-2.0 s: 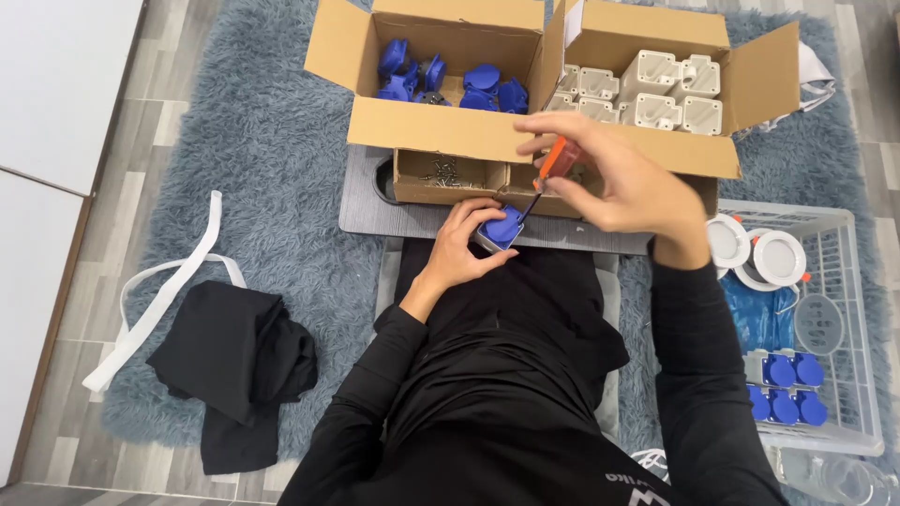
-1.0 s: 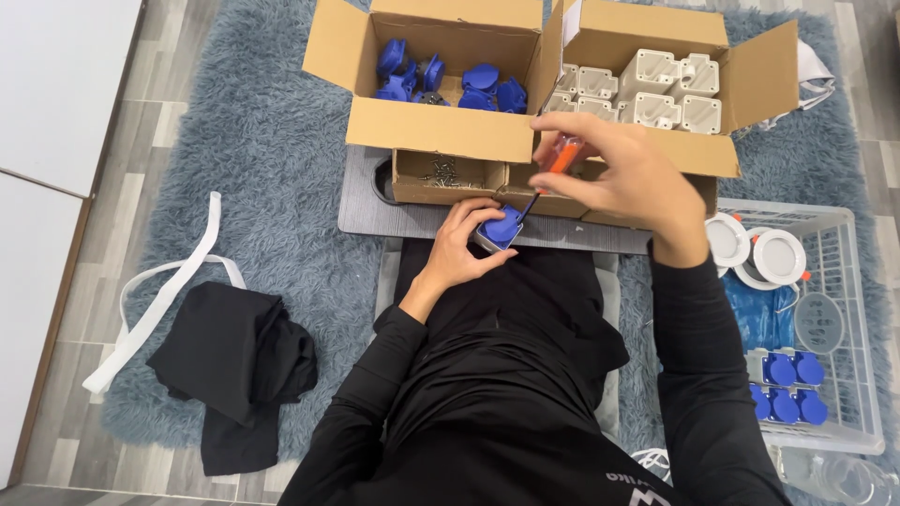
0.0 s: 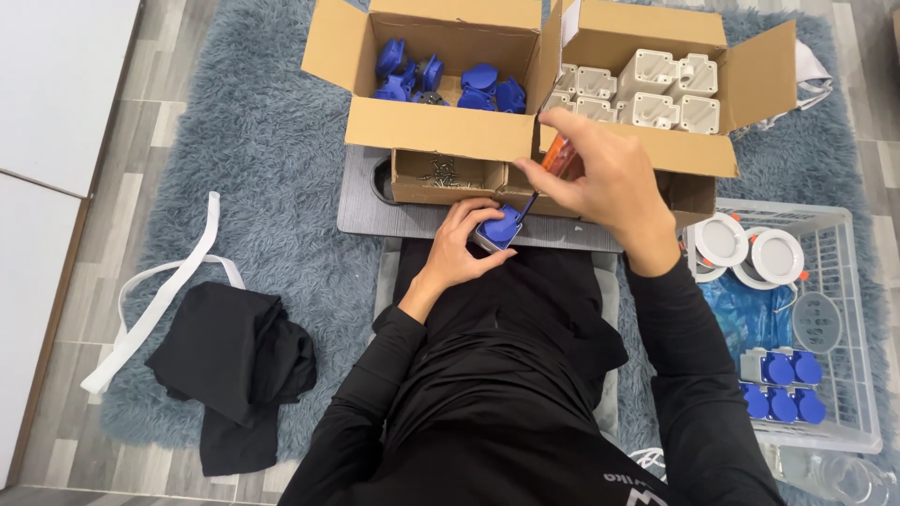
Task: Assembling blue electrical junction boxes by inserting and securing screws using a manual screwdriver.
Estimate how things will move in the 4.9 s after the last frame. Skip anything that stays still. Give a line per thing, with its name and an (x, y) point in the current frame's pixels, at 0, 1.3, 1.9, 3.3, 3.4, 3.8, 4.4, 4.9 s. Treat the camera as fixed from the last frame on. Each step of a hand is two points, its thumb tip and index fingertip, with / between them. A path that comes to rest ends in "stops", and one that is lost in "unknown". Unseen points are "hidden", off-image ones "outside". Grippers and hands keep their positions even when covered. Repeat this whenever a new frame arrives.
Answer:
orange-handled screwdriver: (548, 170) (549, 178) (567, 181) (541, 186) (546, 189) (570, 193) (574, 196) (579, 197)
left hand: (514, 252)/(503, 214) (515, 252)/(501, 215) (514, 253)/(502, 216) (522, 254)/(496, 224) (507, 240)/(488, 222) (459, 184)/(453, 163) (451, 177)/(461, 167) (449, 174)/(454, 170)
right hand: (526, 166)/(541, 116) (535, 189)/(536, 130) (560, 163)/(581, 125) (571, 183)/(596, 169) (577, 186)/(603, 173) (618, 197)/(638, 187) (624, 201)/(641, 193) (630, 204)/(648, 197)

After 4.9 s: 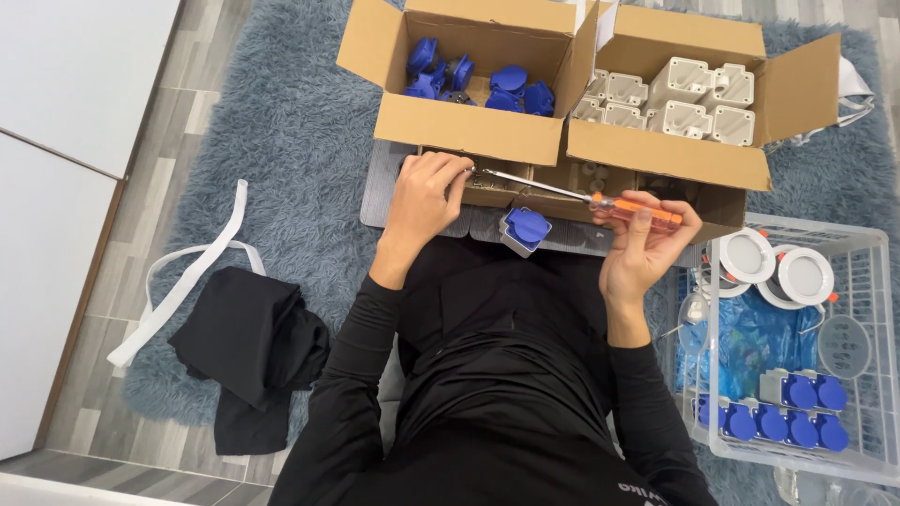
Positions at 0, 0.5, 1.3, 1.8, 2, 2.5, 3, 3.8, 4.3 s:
orange-handled screwdriver: (599, 201) (599, 202) (606, 207) (607, 208) (609, 210) (623, 211) (618, 218) (622, 164) (598, 171)
small metal screw: (474, 170) (480, 170) (483, 177) (488, 184) (487, 189) (496, 202) (500, 219) (550, 212) (544, 219)
left hand: (468, 170)/(474, 166) (474, 172)/(476, 170) (479, 181)/(485, 175) (478, 184)/(491, 175) (481, 191)/(492, 182) (486, 201)/(500, 196) (489, 225)/(498, 211) (525, 256)/(524, 206) (528, 255)/(526, 215)
right hand: (652, 211)/(671, 205) (655, 211)/(674, 205) (666, 217)/(685, 209) (664, 218)/(683, 209) (669, 218)/(689, 207) (687, 215)/(713, 197) (650, 219)/(698, 193) (635, 147)/(678, 102) (607, 164)/(632, 108)

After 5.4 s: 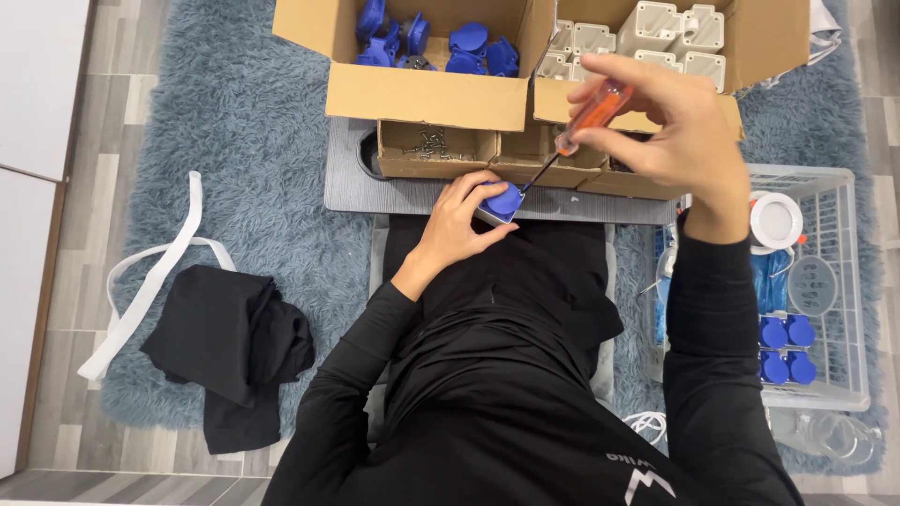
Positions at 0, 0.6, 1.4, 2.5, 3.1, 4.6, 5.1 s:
right hand: (577, 140)/(583, 59) (595, 147)/(575, 71) (584, 143)/(565, 66) (546, 135)/(557, 71) (582, 156)/(550, 79) (588, 159)/(555, 100) (561, 144)/(578, 85)

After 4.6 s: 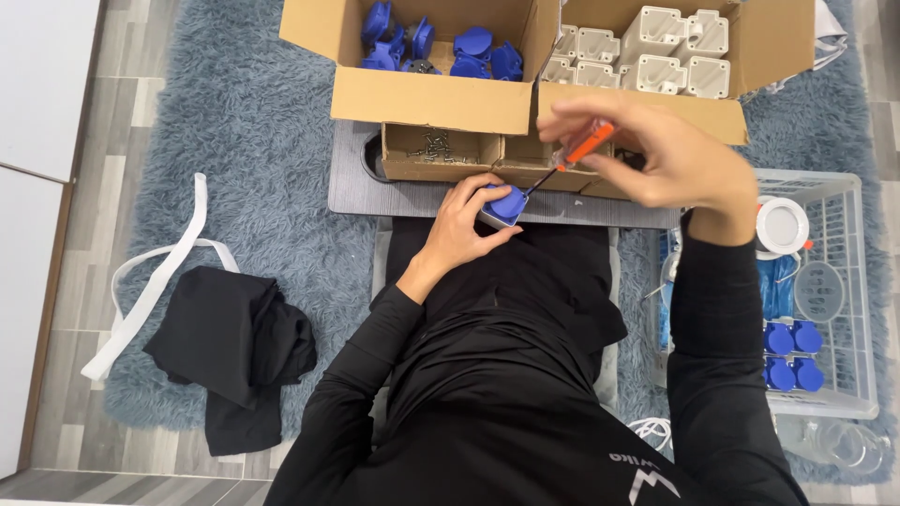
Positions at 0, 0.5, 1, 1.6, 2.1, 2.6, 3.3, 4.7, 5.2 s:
orange-handled screwdriver: (571, 156) (576, 147) (574, 153) (570, 158) (539, 143) (520, 155) (525, 159) (586, 153) (595, 154)
left hand: (516, 229)/(507, 189) (516, 229)/(508, 190) (517, 229)/(508, 190) (522, 229)/(511, 189) (520, 227)/(511, 189) (522, 226)/(515, 188) (463, 166)/(455, 146) (447, 156)/(457, 149) (449, 163)/(459, 156)
right hand: (591, 165)/(558, 107) (564, 150)/(581, 93) (589, 160)/(576, 111) (561, 159)/(593, 109) (544, 146)/(574, 118) (518, 154)/(542, 132) (535, 157)/(562, 132) (621, 145)/(665, 124) (643, 147)/(685, 124)

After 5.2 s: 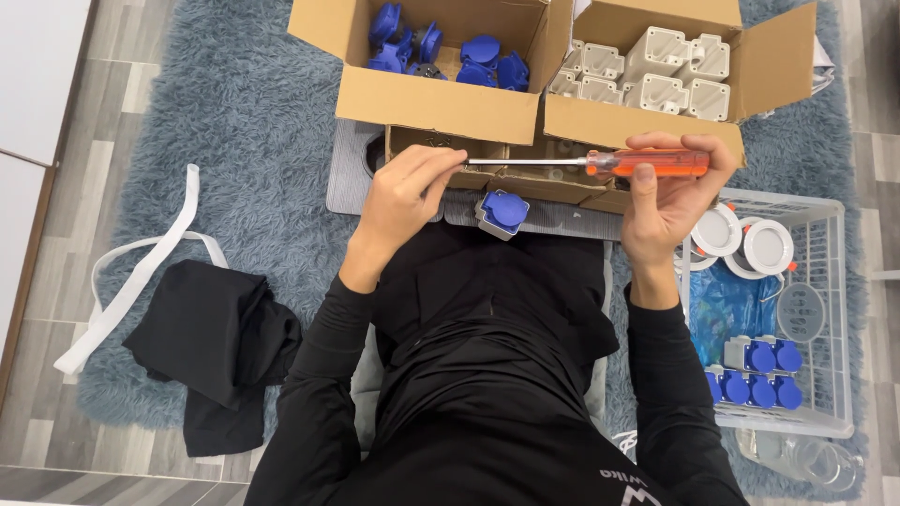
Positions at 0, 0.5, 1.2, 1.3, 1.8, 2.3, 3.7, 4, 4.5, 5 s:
orange-handled screwdriver: (602, 163) (601, 174) (519, 196) (509, 192) (444, 157) (474, 152) (516, 170) (513, 165) (514, 169) (522, 169)
small metal screw: (464, 162) (474, 184) hidden hidden hidden hidden hidden hidden hidden hidden
left hand: (455, 163)/(466, 156) (463, 186)/(474, 177) (514, 208)/(527, 166) (508, 209)/(520, 164) (462, 171)/(423, 109) (488, 165)/(467, 102) (528, 170)/(542, 130) (537, 182)/(545, 131) (538, 187)/(545, 136) (534, 183)/(552, 141)
right hand: (650, 159)/(692, 139) (631, 166)/(696, 127) (494, 209)/(532, 150) (495, 214)/(540, 142) (491, 229)/(509, 194) (486, 225)/(501, 197) stops

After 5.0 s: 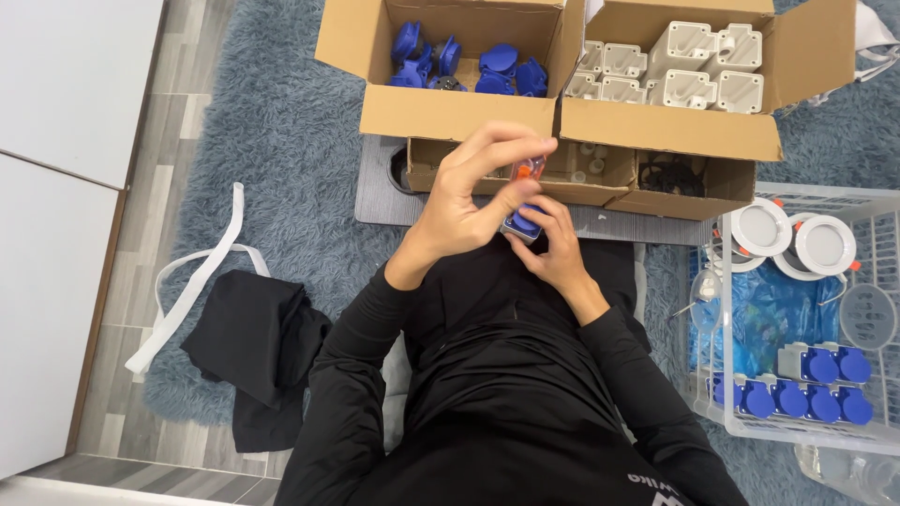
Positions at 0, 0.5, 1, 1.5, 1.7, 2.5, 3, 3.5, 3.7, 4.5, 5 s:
left hand: (537, 186)/(552, 144) (521, 166)/(553, 134) (520, 165)/(551, 134) (526, 170)/(552, 136) (546, 195)/(548, 144) (524, 171)/(550, 136) (527, 173)/(554, 140) (532, 182)/(548, 143) (529, 180)/(553, 146) (543, 189)/(547, 138) (542, 193)/(548, 145)

